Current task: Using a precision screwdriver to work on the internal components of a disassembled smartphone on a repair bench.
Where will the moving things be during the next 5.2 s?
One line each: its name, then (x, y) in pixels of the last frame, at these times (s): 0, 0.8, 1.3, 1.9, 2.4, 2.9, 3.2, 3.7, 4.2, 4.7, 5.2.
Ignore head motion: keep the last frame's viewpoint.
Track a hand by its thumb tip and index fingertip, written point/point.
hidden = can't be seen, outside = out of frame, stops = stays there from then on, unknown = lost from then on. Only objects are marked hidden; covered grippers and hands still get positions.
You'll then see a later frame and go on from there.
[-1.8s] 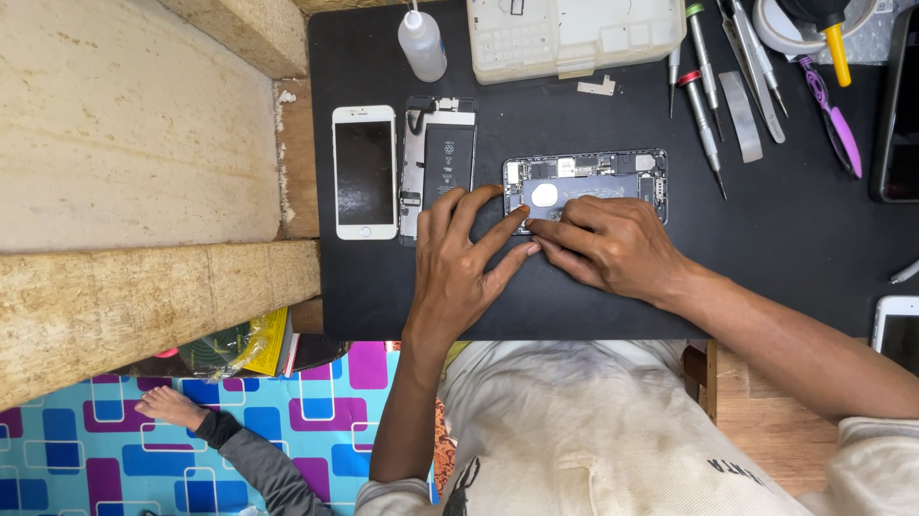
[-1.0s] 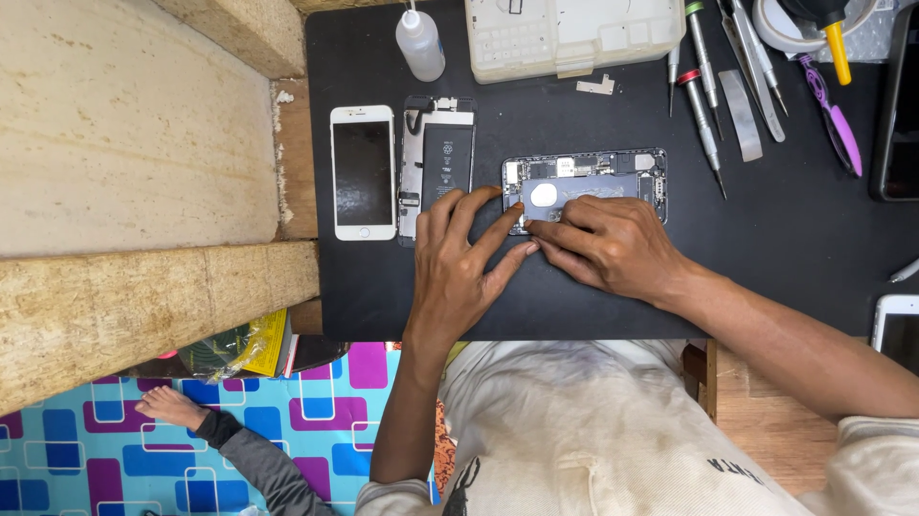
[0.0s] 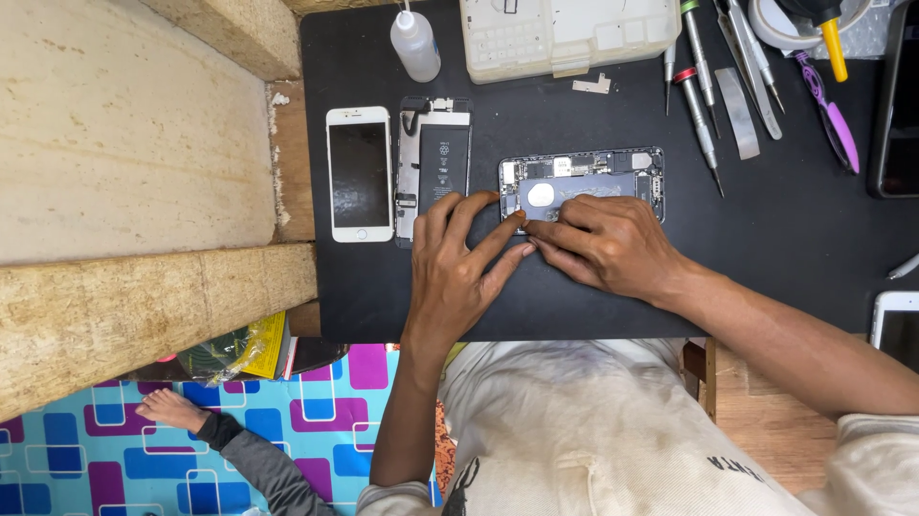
red-capped precision screwdriver: (699, 123) (699, 123) (726, 112) (543, 50) (537, 43) (526, 50) (526, 50) (549, 40) (552, 42) stops
right hand: (542, 239)/(537, 234) (711, 121)/(735, 127) (739, 136)/(729, 134) (534, 80)/outside (531, 56)/outside (523, 66)/(561, 9) (523, 65)/(560, 12) (545, 49)/outside (550, 49)/outside (552, 55)/outside (550, 58)/outside

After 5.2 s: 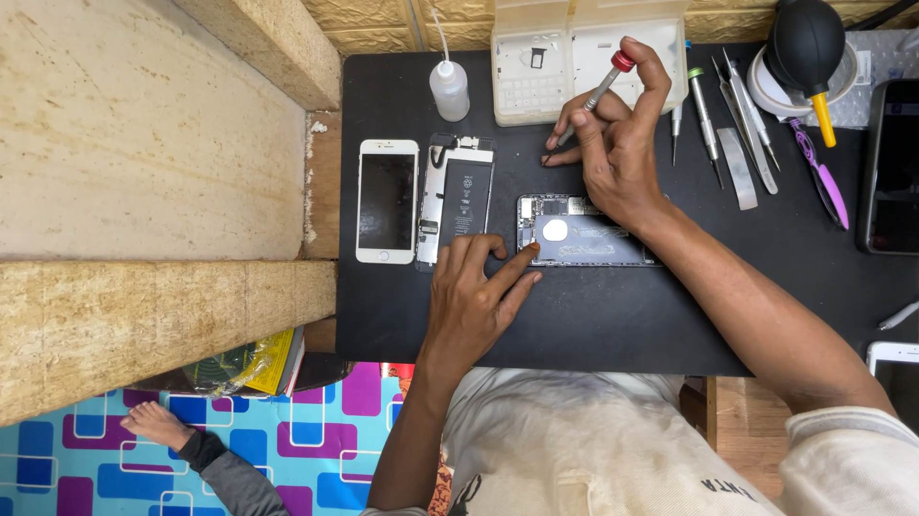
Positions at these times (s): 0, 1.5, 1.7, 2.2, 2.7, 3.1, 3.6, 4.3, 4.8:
red-capped precision screwdriver: (589, 105) (554, 131) (563, 124) (572, 116) stops
right hand: (575, 110)/(622, 49) (531, 157)/(564, 89) (537, 148)/(577, 79) (543, 138)/(597, 64) (540, 145)/(590, 69) (541, 145)/(591, 70) (543, 144)/(599, 74) (548, 139)/(592, 70) (549, 139)/(593, 70)

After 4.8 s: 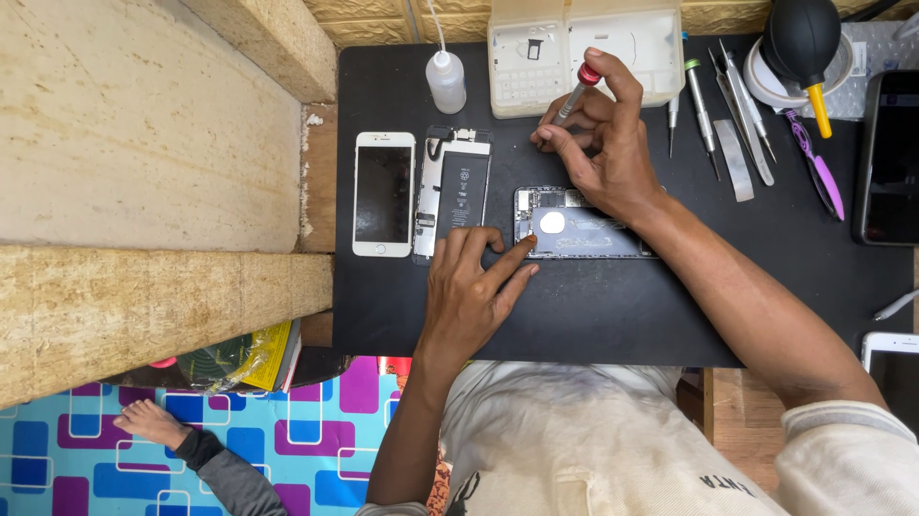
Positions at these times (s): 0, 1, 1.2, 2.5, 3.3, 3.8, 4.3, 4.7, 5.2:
red-capped precision screwdriver: (566, 109) (575, 105) (585, 96) (577, 112) (587, 105) (591, 104) (587, 106) (594, 103) (571, 131)
right hand: (545, 129)/(589, 58) (550, 125)/(602, 52) (565, 112)/(620, 39) (554, 135)/(599, 68) (564, 126)/(617, 55) (568, 121)/(627, 48) (565, 126)/(619, 54) (567, 124)/(630, 49) (558, 147)/(589, 98)

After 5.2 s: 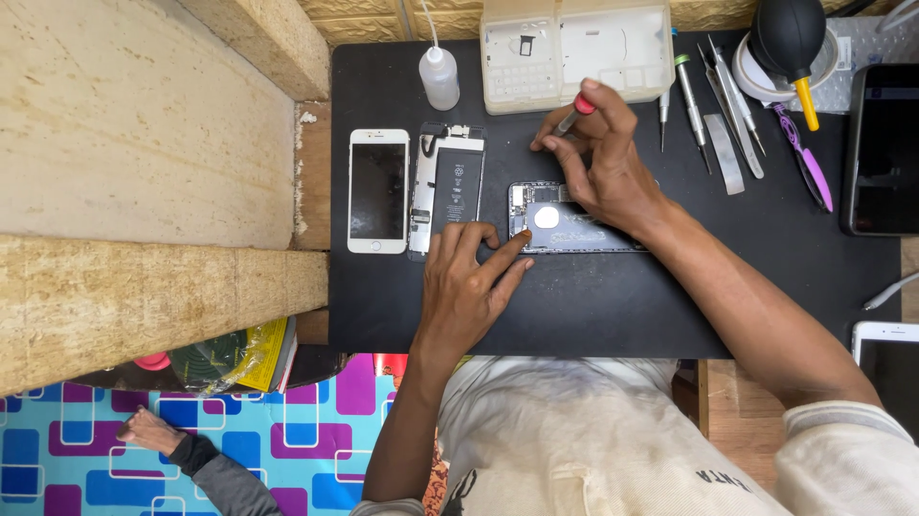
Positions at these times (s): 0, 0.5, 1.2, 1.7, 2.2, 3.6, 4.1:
red-capped precision screwdriver: (564, 125) (718, 34) (700, 96) stops
blue-capped precision screwdriver: (665, 103) (665, 103) (665, 103) (665, 103) (665, 103) (598, 89) (593, 93)
right hand: (551, 142)/(582, 91) (725, 18)/outside (723, 112)/(731, 95) (653, 103)/(677, 104) (695, 102)/(699, 107) (584, 101)/(635, 35) (580, 102)/(631, 36)

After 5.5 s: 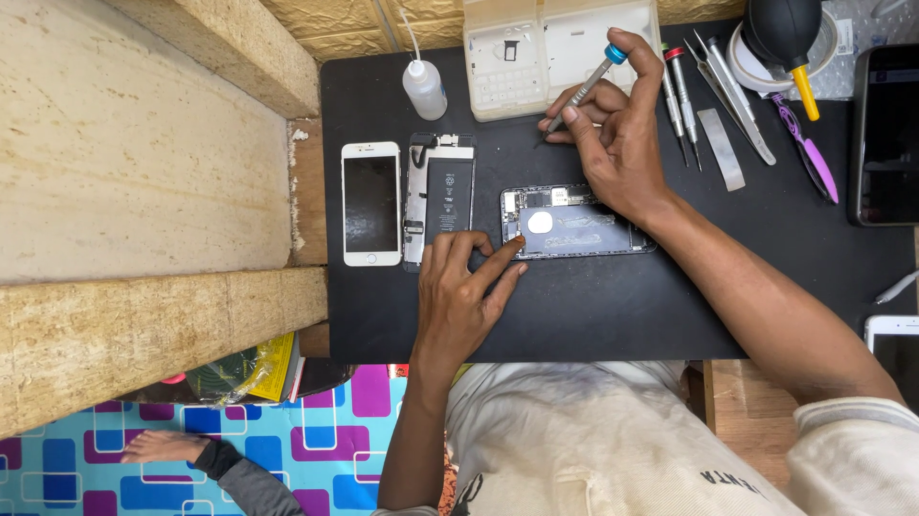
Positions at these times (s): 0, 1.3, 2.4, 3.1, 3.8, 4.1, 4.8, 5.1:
blue-capped precision screwdriver: (579, 97) (564, 193) (546, 214) (530, 223) (524, 232) (526, 229) (592, 165) (556, 125)
right hand: (565, 108)/(611, 41) (553, 208)/(595, 144) (533, 225)/(560, 173) (524, 228)/(521, 190) (519, 235)/(514, 217) (516, 232)/(514, 204) (567, 183)/(622, 120) (534, 145)/(579, 82)

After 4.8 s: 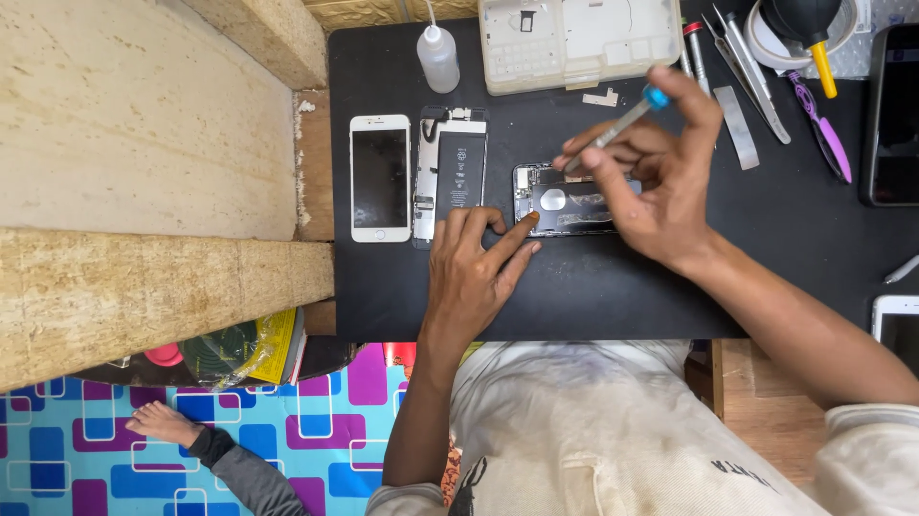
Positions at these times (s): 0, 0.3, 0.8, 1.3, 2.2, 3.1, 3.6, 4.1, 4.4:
blue-capped precision screwdriver: (613, 132) (574, 94) (568, 87) (563, 87) (579, 80) (584, 81) (582, 134) (582, 193) (576, 195)
left hand: (535, 241)/(537, 216) (534, 242)/(534, 216) (535, 239)/(532, 209) (536, 237)/(531, 209) (535, 236)/(533, 209) (535, 239)/(528, 207) (529, 240)/(512, 211) stops
right hand: (586, 152)/(650, 81) (551, 114)/(603, 45) (552, 99)/(597, 51) (547, 99)/(593, 52) (555, 95)/(609, 26) (559, 93)/(616, 27) (557, 152)/(610, 81) (562, 204)/(603, 152) (557, 206)/(593, 156)

